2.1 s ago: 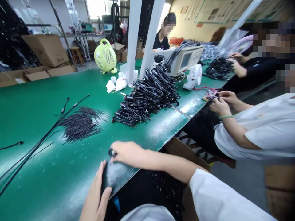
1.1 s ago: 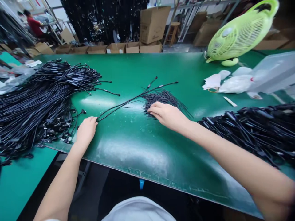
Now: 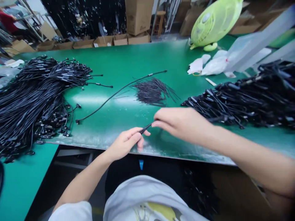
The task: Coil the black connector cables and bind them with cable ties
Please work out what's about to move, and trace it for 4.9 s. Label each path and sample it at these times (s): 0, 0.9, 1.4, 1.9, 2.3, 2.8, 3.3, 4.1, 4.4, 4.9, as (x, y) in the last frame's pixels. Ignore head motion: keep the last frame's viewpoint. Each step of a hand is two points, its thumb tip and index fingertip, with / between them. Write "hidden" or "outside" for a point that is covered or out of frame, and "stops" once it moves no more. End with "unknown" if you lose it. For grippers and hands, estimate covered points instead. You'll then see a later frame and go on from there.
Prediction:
black connector cable: (146, 128) (186, 143) (165, 131) (170, 137) (165, 141) (171, 145) (175, 147) (149, 123) (148, 122) (169, 130)
left hand: (139, 132)/(145, 133) (167, 142)/(168, 144) (142, 123)/(152, 135) (155, 140)/(152, 141) (159, 143)/(157, 146) (165, 152)/(166, 159) (169, 146)/(170, 155) (146, 124)/(149, 129) (142, 123)/(146, 127) (160, 134)/(161, 142)
right hand: (153, 127)/(158, 127) (170, 140)/(170, 138) (164, 121)/(161, 128) (175, 122)/(162, 125) (162, 127)/(157, 132) (164, 120)/(158, 125) (168, 112)/(158, 123) (158, 141)/(150, 135) (144, 140)/(143, 135) (156, 122)/(158, 124)

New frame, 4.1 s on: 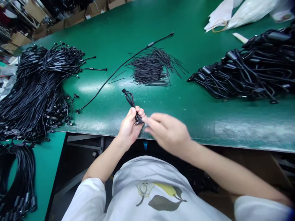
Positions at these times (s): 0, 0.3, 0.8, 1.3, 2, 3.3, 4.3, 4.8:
black connector cable: (133, 108) (132, 106) (151, 115) (151, 117) (135, 108) hidden (140, 119) (144, 118)
left hand: (137, 108)/(140, 113) (134, 107)/(138, 111) (150, 118)/(153, 126) (152, 117)/(156, 123) (134, 111)/(137, 120) (137, 122)/(144, 117) (136, 126)/(147, 127) (139, 132)/(150, 138)
right hand: (149, 125)/(140, 120) (136, 125)/(136, 119) (141, 105)/(149, 107) (150, 96)/(150, 107) (179, 73)/(181, 75) (138, 128)/(138, 125) (142, 113)/(146, 120) (146, 117)/(149, 124)

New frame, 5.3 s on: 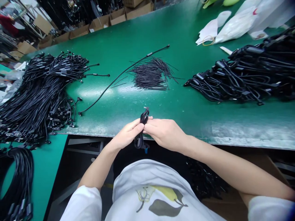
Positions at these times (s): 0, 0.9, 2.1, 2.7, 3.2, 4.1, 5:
black connector cable: (142, 128) (149, 114) (181, 84) (187, 78) hidden hidden hidden
black connector cable: (120, 75) (120, 75) (120, 75) (115, 77) (103, 84) (117, 112) (110, 109)
left hand: (144, 124)/(152, 121) (142, 123)/(139, 106) (145, 111)/(145, 98) (95, 107)/(95, 107) (91, 115)/(93, 116) (91, 114)/(95, 115) (95, 117)/(102, 116)
right hand: (147, 128)/(146, 133) (158, 118)/(158, 116) (184, 91)/(182, 85) (181, 78)/(184, 71) (108, 83)/(106, 84) (155, 106)/(155, 105) (166, 128)/(163, 126)

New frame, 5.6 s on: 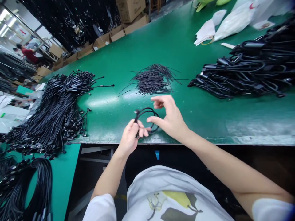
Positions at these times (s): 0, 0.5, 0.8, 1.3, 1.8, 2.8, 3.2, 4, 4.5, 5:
black connector cable: (147, 121) (150, 125) (151, 129) (155, 136) (167, 136) (138, 118) (133, 116) (151, 130) (156, 129) (158, 127)
left hand: (138, 122)/(142, 127) (144, 124)/(148, 135) (161, 141)/(159, 144) (156, 136)/(165, 144) (165, 138)/(169, 144) (137, 119)/(143, 121) (136, 118)/(142, 122) (160, 140)/(160, 136) (156, 135)/(167, 136) (158, 128)/(170, 142)
right hand: (144, 119)/(147, 107) (150, 110)/(148, 120) (153, 116)/(146, 124) (145, 114)/(148, 119) (153, 111)/(153, 120) (146, 132)/(144, 122) (142, 134)/(138, 135) (145, 118)/(149, 124) (150, 119)/(155, 124) (156, 112)/(155, 124)

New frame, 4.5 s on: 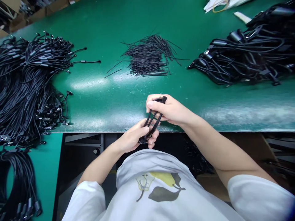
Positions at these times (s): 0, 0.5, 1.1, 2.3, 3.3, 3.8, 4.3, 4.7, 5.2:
black connector cable: (153, 121) (154, 120) (154, 108) (113, 94) hidden hidden (129, 119) (127, 141) (133, 125)
left hand: (150, 126)/(161, 126) (152, 118)/(164, 132) (151, 114)/(153, 122) (113, 97)/(118, 104) (128, 109)/(132, 104) unknown
right hand: (144, 106)/(149, 113) (153, 99)/(149, 112) (160, 99)/(157, 93) (119, 68)/(121, 70) (129, 112)/(116, 114) unknown

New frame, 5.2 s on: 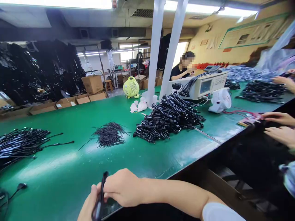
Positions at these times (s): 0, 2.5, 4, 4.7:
bunch of long black cables: hidden outside (19, 179) (46, 178)
left hand: (98, 182)/(111, 184) outside (11, 198)/(16, 173) (21, 217)/(21, 198)
right hand: (105, 196)/(110, 199) (64, 171)/(62, 174) (51, 148)/(50, 149) (71, 153)/(66, 153)

